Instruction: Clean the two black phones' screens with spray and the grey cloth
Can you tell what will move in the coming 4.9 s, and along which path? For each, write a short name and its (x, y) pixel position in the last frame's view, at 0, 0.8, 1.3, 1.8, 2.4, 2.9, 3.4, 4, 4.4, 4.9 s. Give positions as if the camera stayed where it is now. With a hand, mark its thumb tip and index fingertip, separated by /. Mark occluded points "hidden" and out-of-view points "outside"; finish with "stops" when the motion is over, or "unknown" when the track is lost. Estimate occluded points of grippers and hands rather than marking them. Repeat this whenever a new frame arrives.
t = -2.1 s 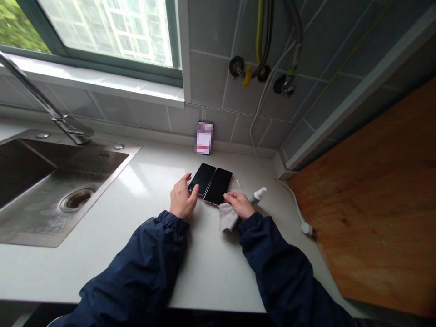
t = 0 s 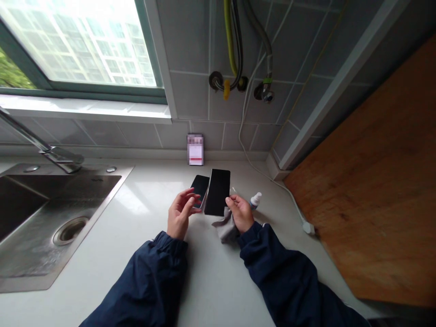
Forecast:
larger black phone: (217, 192) (200, 206) (192, 200) (197, 203) (203, 207) stops
grey cloth: (226, 227) (214, 236) stops
small white spray bottle: (254, 202) (254, 202) (254, 203) (243, 209) (234, 226) (240, 220) (240, 220) (237, 224) (238, 222) (237, 218)
left hand: (193, 196)/(193, 189) (187, 197)/(207, 193) (178, 191)/(203, 191) (182, 194)/(209, 196) (194, 197)/(215, 203) (195, 197)/(216, 202) (195, 197)/(218, 203) (194, 197)/(217, 204) (194, 196)/(217, 201) (193, 197)/(214, 198)
right hand: (225, 197)/(227, 203) (231, 209)/(223, 210) (250, 199)/(265, 182) (233, 207)/(237, 212) (236, 203)/(224, 223) (249, 201)/(235, 226) (230, 211)/(239, 228) (226, 218)/(238, 230) (226, 215)/(237, 231) (231, 209)/(237, 225)

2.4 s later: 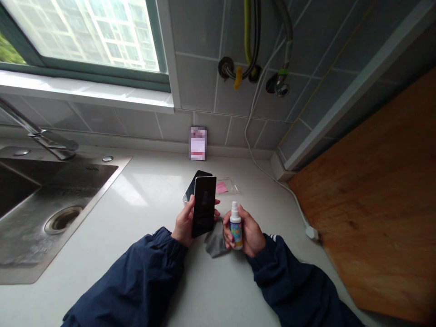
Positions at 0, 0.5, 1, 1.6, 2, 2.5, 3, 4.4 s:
small white spray bottle: (236, 227) (243, 222) (242, 221) (239, 225) (240, 223) (239, 219) (249, 208) (248, 206)
left hand: (195, 194)/(217, 201) (196, 194)/(218, 200) (196, 194)/(219, 202) (195, 194)/(219, 202) (196, 193)/(218, 200) (194, 194)/(216, 196) (191, 194)/(209, 192) (182, 192)/(205, 190)
right hand: (240, 204)/(225, 223) (255, 203)/(238, 228) (232, 211)/(240, 229) (228, 218)/(239, 232) (228, 215)/(238, 232) (234, 210)/(239, 226) (240, 199)/(243, 206) (224, 229)/(225, 233)

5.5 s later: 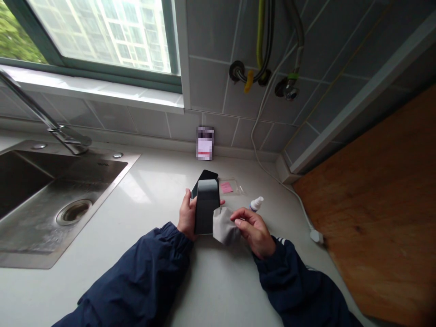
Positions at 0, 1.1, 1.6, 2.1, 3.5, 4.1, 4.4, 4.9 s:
grey cloth: (225, 226) (217, 233) (204, 217) (219, 197) (210, 213) (207, 224) (210, 217) (211, 210)
left hand: (191, 190)/(214, 190) (199, 188)/(221, 196) (195, 189)/(217, 198) (199, 189)/(221, 191) (206, 197)/(216, 205) (202, 193)/(221, 197) (206, 197)/(209, 187) (197, 191)/(227, 196)
right hand: (235, 219)/(233, 219) (218, 225)/(210, 208) (210, 238)/(201, 216) (208, 232)/(211, 202) (203, 253)/(197, 226) (208, 242)/(205, 231) (207, 237)/(205, 215) (200, 254)/(203, 215)

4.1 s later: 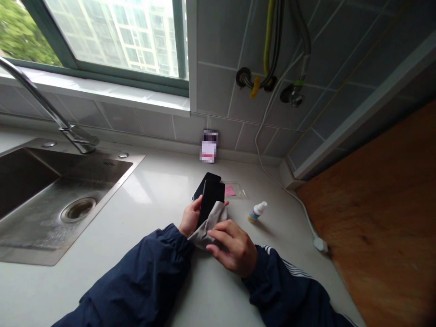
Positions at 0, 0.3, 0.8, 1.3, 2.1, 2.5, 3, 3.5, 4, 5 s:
larger black phone: (212, 206) (213, 206) (218, 211) (214, 207) (222, 213) (224, 218) (227, 223) (225, 222) (217, 211) (211, 208)
grey cloth: (211, 227) (213, 220) (215, 214) (209, 218) (219, 209) (229, 203) (233, 202) (230, 202) (212, 219) (211, 219)
left hand: (205, 196)/(224, 200) (209, 200)/(213, 190) (200, 194)/(230, 200) (192, 192)/(224, 197) (202, 195)/(235, 203) (213, 202)/(233, 202) (219, 210)/(235, 206) (215, 209)/(230, 204) (196, 194)/(227, 200) (188, 193)/(214, 190)
right hand: (211, 246)/(208, 234) (210, 240)/(209, 218) (202, 258)/(206, 218) (199, 274)/(197, 232) (209, 246)/(211, 214) (218, 230)/(226, 204) (225, 224)/(234, 200) (220, 231)/(224, 205) (206, 260)/(202, 230) (207, 252)/(202, 224)

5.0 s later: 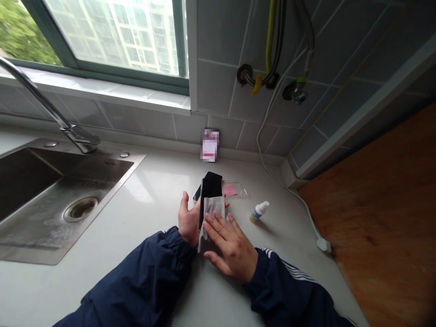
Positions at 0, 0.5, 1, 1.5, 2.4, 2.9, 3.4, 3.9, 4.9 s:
larger black phone: (212, 207) (214, 207) (214, 207) (213, 208) (224, 220) (224, 224) (225, 225) (223, 221) (214, 210)
grey cloth: (212, 219) (209, 222) (209, 225) (218, 216) (231, 204) (228, 207) (232, 204) (229, 204) (207, 223)
left hand: (189, 192)/(215, 189) (188, 192)/(218, 191) (187, 192)/(216, 190) (199, 193)/(217, 189) (215, 197)/(235, 196) (219, 200)/(241, 205) (221, 208)/(237, 200) (216, 202)/(235, 201) (191, 192)/(223, 196)
right hand: (208, 251)/(203, 224) (204, 263)/(198, 229) (203, 266)/(198, 235) (213, 242)/(210, 215) (225, 224)/(234, 198) (222, 228)/(231, 201) (222, 227)/(234, 200) (221, 226)/(231, 200) (205, 272)/(198, 243)

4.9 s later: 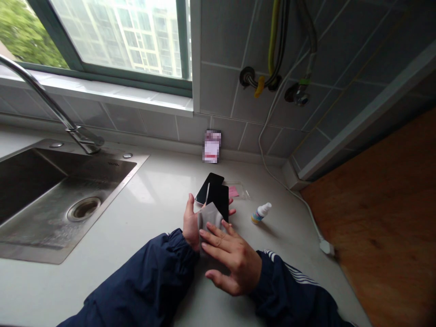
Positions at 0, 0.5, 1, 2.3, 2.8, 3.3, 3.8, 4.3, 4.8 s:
larger black phone: (217, 212) (218, 214) (224, 225) (218, 211) (219, 216) (218, 216) (215, 211) (213, 210) (216, 213)
grey cloth: (210, 224) (216, 224) (229, 208) (211, 227) (223, 218) (228, 210) (226, 209) (223, 208) (242, 241)
left hand: (193, 193)/(225, 197) (198, 195)/(228, 198) (217, 199)/(241, 206) (197, 191)/(225, 195) (203, 193)/(228, 196) (205, 194)/(228, 196) (200, 192)/(221, 192) (199, 192)/(219, 190) (207, 193)/(225, 193)
right hand: (207, 274)/(200, 244) (211, 254)/(206, 229) (216, 239)/(225, 206) (204, 280)/(200, 244) (219, 244)/(215, 218) (226, 229)/(232, 202) (237, 227)/(237, 202) (236, 219)/(232, 218) (255, 226)/(251, 223)

